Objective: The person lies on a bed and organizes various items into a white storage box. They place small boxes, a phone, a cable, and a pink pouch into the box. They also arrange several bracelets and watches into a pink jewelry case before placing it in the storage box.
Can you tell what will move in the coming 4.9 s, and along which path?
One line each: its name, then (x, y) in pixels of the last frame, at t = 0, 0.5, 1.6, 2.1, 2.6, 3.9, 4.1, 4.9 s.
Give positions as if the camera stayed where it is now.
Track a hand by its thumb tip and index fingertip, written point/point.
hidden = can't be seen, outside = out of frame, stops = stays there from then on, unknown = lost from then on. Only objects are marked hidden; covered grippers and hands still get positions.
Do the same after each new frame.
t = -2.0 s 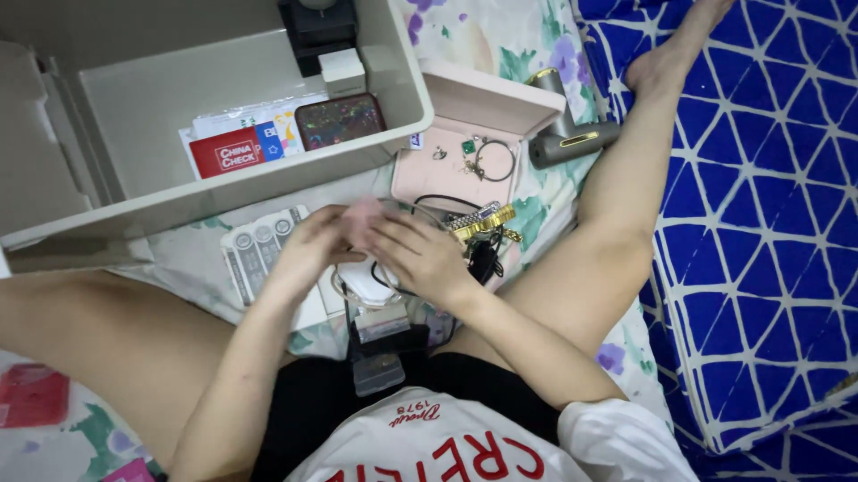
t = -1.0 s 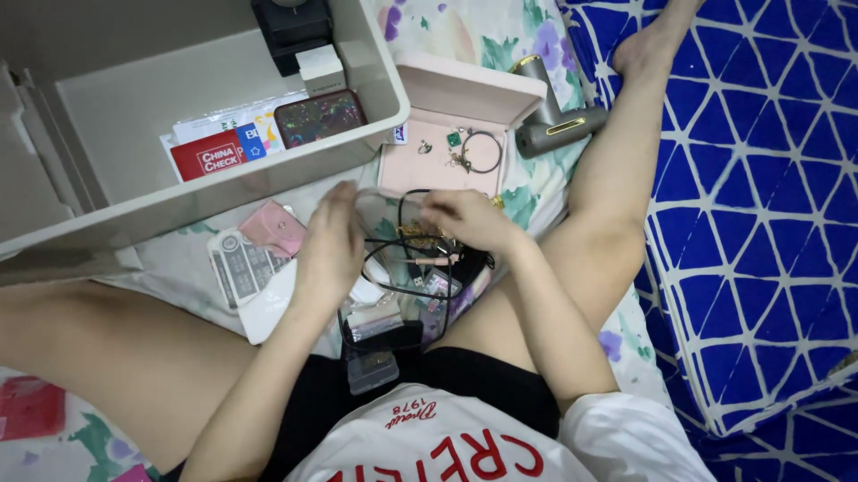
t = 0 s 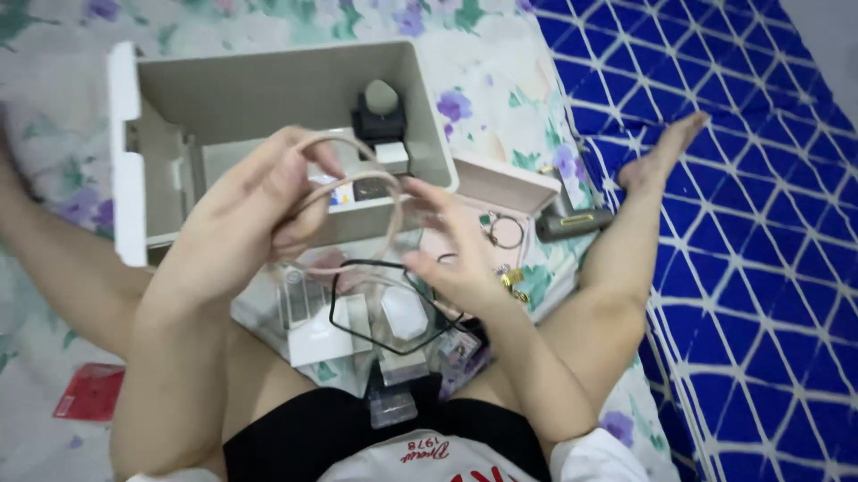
pink charging cable: (346, 201) (257, 150) (291, 183) outside (266, 148) (271, 158) (250, 115) (222, 155)
black cable: (391, 305) (362, 251) (356, 322) stops
left hand: (288, 158)/(335, 178) (220, 72)/(253, 74) (227, 119)/(253, 97) outside (297, 112)/(318, 152) (208, 134)/(243, 142) (174, 75)/(210, 86) (208, 144)/(178, 123)
right hand: (402, 248)/(411, 196) (391, 220)/(386, 190) (376, 229)/(370, 179) (361, 291)/(344, 271) (309, 188)/(315, 171) (341, 148)/(320, 153) (310, 114)/(293, 129) (245, 148)/(257, 162)

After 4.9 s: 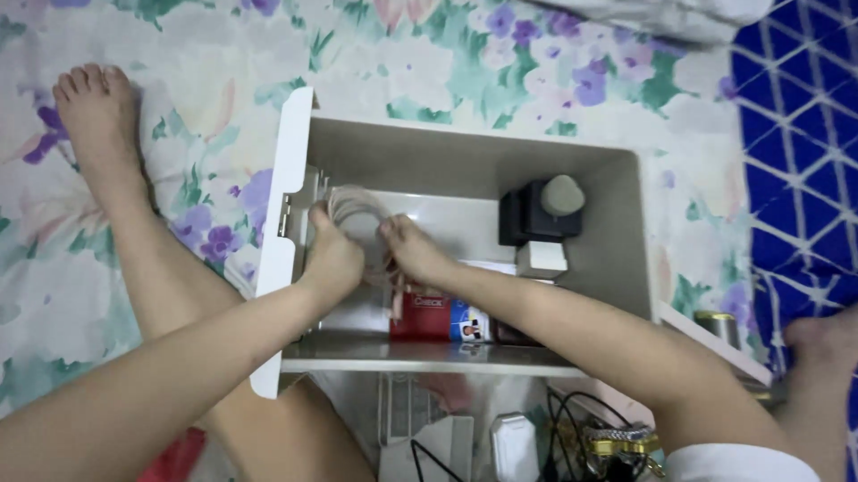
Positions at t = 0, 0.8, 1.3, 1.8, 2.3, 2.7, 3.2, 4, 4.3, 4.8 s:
pink charging cable: (359, 234) (360, 295) (362, 291) (356, 283) (397, 301) stops
black cable: (550, 439) (550, 439) (550, 439) (550, 439) (550, 439) (550, 439) (550, 439) (616, 474) (639, 465) (639, 465)
gold rectangular watch: (622, 445) (622, 445) (622, 445) (622, 445) (622, 445) hidden hidden (623, 455) (612, 457) (694, 376)
silver watch with blue dial: (617, 432) (617, 432) (617, 432) (617, 432) (617, 432) (623, 429) (630, 424) (614, 446) (606, 457) (706, 383)
left hand: (350, 227)/(321, 191) (358, 307)/(358, 304) (351, 315)/(347, 308) (342, 324)/(336, 301) (528, 373)/(525, 352) (618, 445)/(622, 437) (602, 427)/(608, 414) (640, 461)/(652, 433) (620, 459)/(647, 418) (629, 367)/(644, 350)
right hand: (382, 223)/(387, 233) (420, 293)/(406, 255) (392, 296)/(391, 294) (374, 289)/(369, 286) (621, 339)/(615, 321) (639, 449)/(636, 425) (656, 440)/(651, 414) (664, 418)/(640, 409) (592, 461)/(582, 409) (679, 379)/(689, 378)

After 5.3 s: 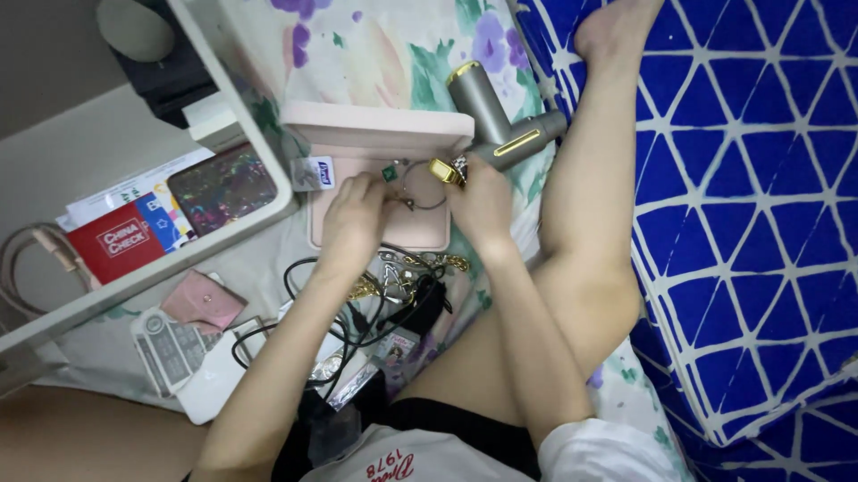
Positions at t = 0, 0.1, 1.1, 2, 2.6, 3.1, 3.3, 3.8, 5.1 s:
gold rectangular watch: (445, 171) (445, 174) (494, 190) (496, 184) (503, 185) (496, 180) (482, 166) (473, 176) (321, 203)
silver watch with blue dial: (460, 167) (462, 166) (510, 187) (514, 182) (521, 183) (516, 183) (503, 171) (499, 181) (373, 218)
bangle with charms: (424, 186) (422, 184) (487, 224) stops
small silver ring: (375, 195) (375, 195) (375, 195) (375, 195) (375, 195) (374, 174) hidden hidden hidden
Purell wipe packet: (314, 173) (314, 173) (314, 173) (314, 173) (314, 173) (314, 173) (314, 173) (290, 183) (339, 322)
left hand: (387, 206)/(389, 194) (389, 205)/(384, 195) (374, 199)/(377, 175) (413, 181)/(388, 167) (420, 180)/(418, 178) (371, 186)/(367, 163) (372, 189)/(381, 169) (330, 182)/(322, 144) (327, 243)/(299, 234)
right hand: (450, 179)/(459, 167) (453, 183)/(465, 172) (487, 199)/(509, 193) (494, 191)/(509, 170) (497, 190)/(512, 177) (487, 197)/(501, 183) (489, 174)/(484, 182) (481, 191)/(470, 191) (348, 196)/(343, 179)

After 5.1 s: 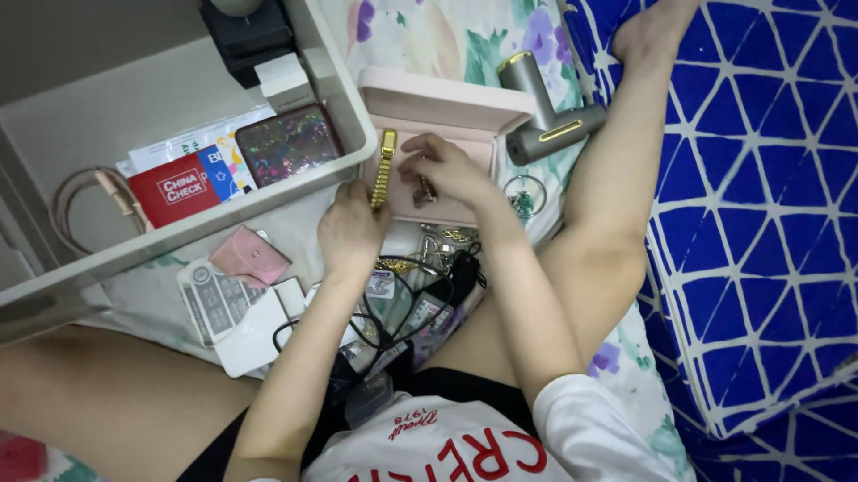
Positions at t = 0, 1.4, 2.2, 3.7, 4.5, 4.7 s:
black cable: (375, 305) (375, 305) (375, 305) (375, 305) (353, 313) (343, 330)
gold rectangular watch: (383, 169) (403, 150) (394, 175) stops
silver watch with blue dial: (426, 187) (416, 161) (413, 169) stops
gold chain bracelet: (456, 236) (456, 236) (478, 210) (442, 178) stops
chunky silver round watch: (434, 250) (434, 250) (434, 250) (434, 250) (436, 249) (436, 274)
left hand: (386, 204)/(363, 194) (402, 170)/(408, 136) (473, 225)/(468, 192) (440, 213)/(433, 208) (432, 255)/(417, 253) (421, 297)/(403, 279)
right hand: (409, 164)/(403, 150) (460, 195)/(463, 193) (483, 216)/(477, 206) (431, 163)/(432, 145) (440, 256)/(436, 240) (443, 253)/(443, 241)

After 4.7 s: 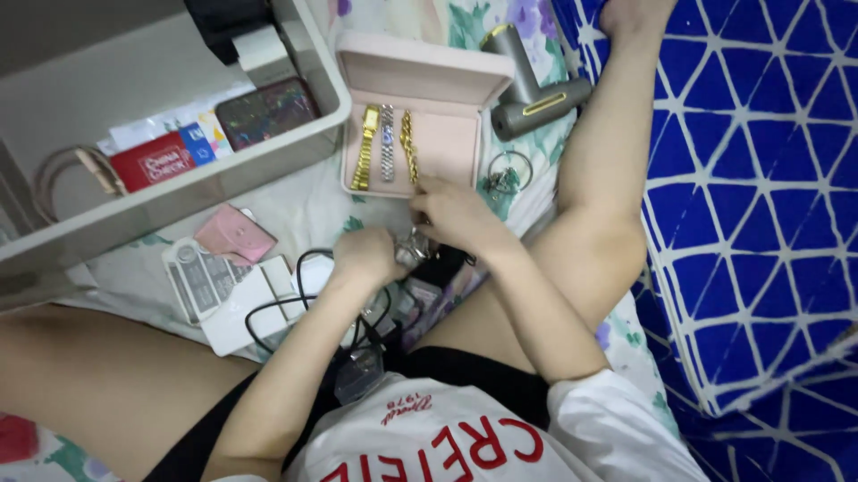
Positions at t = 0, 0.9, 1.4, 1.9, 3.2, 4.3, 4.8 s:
gold chain bracelet: (410, 147) (410, 147) (410, 147) (410, 147) (410, 147) (410, 147) (401, 130)
chunky silver round watch: (414, 246) (421, 192) (425, 171) (430, 149) stops
slim silver round watch: hidden hidden hidden hidden (443, 176) (446, 146) (442, 143)
left hand: (401, 271)/(382, 253) (393, 262)/(389, 245) (431, 202)/(421, 188) (428, 208)/(424, 177) (418, 204)/(408, 164) (441, 197)/(433, 202) (403, 162)/(408, 138)
right hand: (422, 224)/(421, 212) (430, 174)/(427, 161) (436, 157)/(431, 137) (422, 134)/(425, 112) (438, 173)/(446, 163) (442, 141)/(454, 116) (438, 151)/(441, 131)

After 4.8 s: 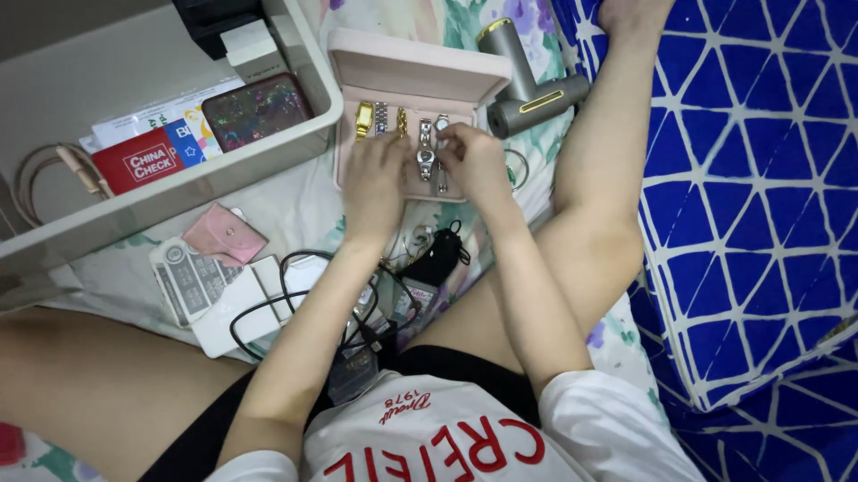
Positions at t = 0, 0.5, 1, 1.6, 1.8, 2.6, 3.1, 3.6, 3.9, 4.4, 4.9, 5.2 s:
black cable: (308, 303) (332, 319) (348, 321) (337, 331) (337, 331) (340, 327) (312, 347) stops
gold chain bracelet: (402, 131) (400, 155) stops
ornate gold bracelet: (357, 255) (357, 255) (336, 273) (354, 252) (317, 274) (372, 221) (371, 248) (377, 264) (371, 280) (378, 249) (386, 238) (364, 229)
thin gold necklace: hidden hidden hidden hidden hidden (301, 257) (316, 269) (300, 282) (255, 320) (255, 320) (255, 320) hidden
left hand: (403, 163)/(408, 139) (342, 249)/(340, 245) (347, 285)/(333, 276) (334, 252)/(333, 231) (326, 254)/(317, 215) (313, 291)/(311, 263) (371, 252)/(374, 236) (374, 250)/(378, 277) (386, 268)/(360, 308) (378, 261)/(394, 274) (378, 254)/(385, 239) (365, 238)/(376, 222)
right hand: (439, 152)/(441, 132) (376, 251)/(368, 234) (371, 262)/(371, 246) (369, 214)/(365, 212) (354, 272)/(342, 240) (398, 193)/(390, 211) (393, 212)/(398, 229) (394, 239)/(388, 234) (384, 255)/(379, 254) (393, 229)/(386, 225) (402, 203)/(394, 192) (387, 207)/(368, 197)

